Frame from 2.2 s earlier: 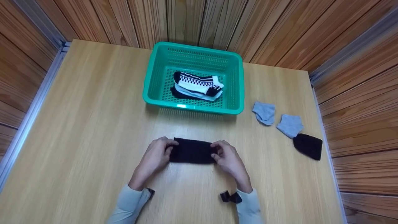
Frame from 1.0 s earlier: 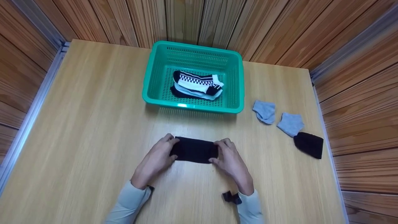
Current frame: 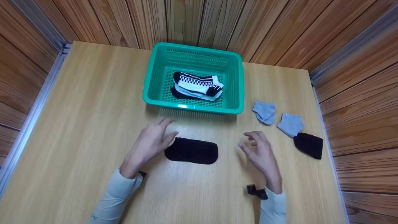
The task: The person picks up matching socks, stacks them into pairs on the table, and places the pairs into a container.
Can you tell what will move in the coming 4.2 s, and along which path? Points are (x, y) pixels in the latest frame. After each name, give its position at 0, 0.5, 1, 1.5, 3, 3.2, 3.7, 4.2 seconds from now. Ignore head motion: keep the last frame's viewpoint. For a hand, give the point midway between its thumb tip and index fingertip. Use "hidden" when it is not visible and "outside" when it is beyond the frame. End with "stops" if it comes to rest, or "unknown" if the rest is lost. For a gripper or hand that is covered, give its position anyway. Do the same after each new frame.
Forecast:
black ankle sock: (309, 145) (309, 145) (307, 143) (305, 141) (295, 150) (292, 150) (266, 149) (240, 147)
left hand: (179, 127) (161, 89) (159, 77) (161, 71) (158, 70) (158, 70) (158, 70) (162, 80)
right hand: (245, 140) (294, 139) (316, 142) (309, 143) (300, 147) (297, 147) (273, 145) (249, 143)

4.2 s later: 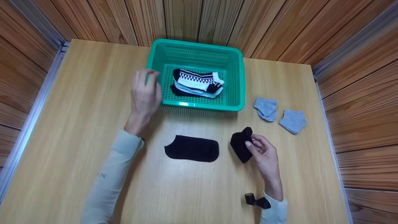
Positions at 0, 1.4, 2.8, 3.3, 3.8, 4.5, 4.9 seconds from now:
black ankle sock: (241, 145) (205, 151) (193, 148) (195, 144) (195, 147) stops
left hand: (162, 77) (196, 142) (177, 148) (179, 139) (180, 143) (177, 143) (177, 145)
right hand: (250, 141) (218, 147) (213, 156) (218, 146) (216, 145) (219, 147) (219, 150)

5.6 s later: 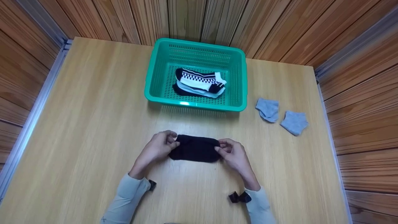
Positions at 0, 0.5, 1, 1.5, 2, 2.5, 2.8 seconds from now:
black ankle sock: (195, 152) (196, 152) (198, 145) (204, 126) (203, 105) (199, 85) (199, 78)
black ankle sock: (196, 147) (197, 146) (199, 139) (204, 121) (204, 101) (200, 81) (199, 75)
left hand: (181, 141) (181, 142) (183, 134) (188, 115) (186, 95) (180, 74) (182, 66)
right hand: (219, 146) (221, 147) (225, 139) (234, 121) (231, 99) (226, 80) (223, 74)

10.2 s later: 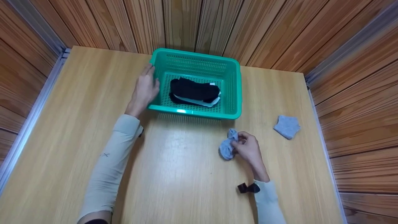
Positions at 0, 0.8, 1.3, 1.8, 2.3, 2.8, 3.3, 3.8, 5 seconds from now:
gray ankle sock: (228, 146) (212, 147) (204, 148) (200, 155) stops
left hand: (160, 72) (201, 135) (206, 155) (190, 151) (183, 148) (187, 155) (182, 157) (181, 157) (178, 112)
right hand: (236, 140) (219, 143) (211, 145) (220, 148) (219, 150) (210, 158) (211, 158) (211, 158) (253, 138)

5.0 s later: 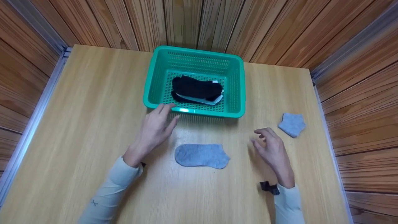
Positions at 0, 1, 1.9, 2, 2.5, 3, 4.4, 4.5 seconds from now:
gray ankle sock: (292, 124) (289, 122) (290, 122) (289, 122) (288, 125) (277, 130) (227, 150) (223, 151)
left hand: (180, 111) (166, 73) (164, 66) (163, 66) (163, 66) (161, 66) (195, 105) (204, 123)
right hand: (257, 137) (290, 124) (296, 121) (295, 121) (293, 125) (281, 127) (230, 146) (227, 146)

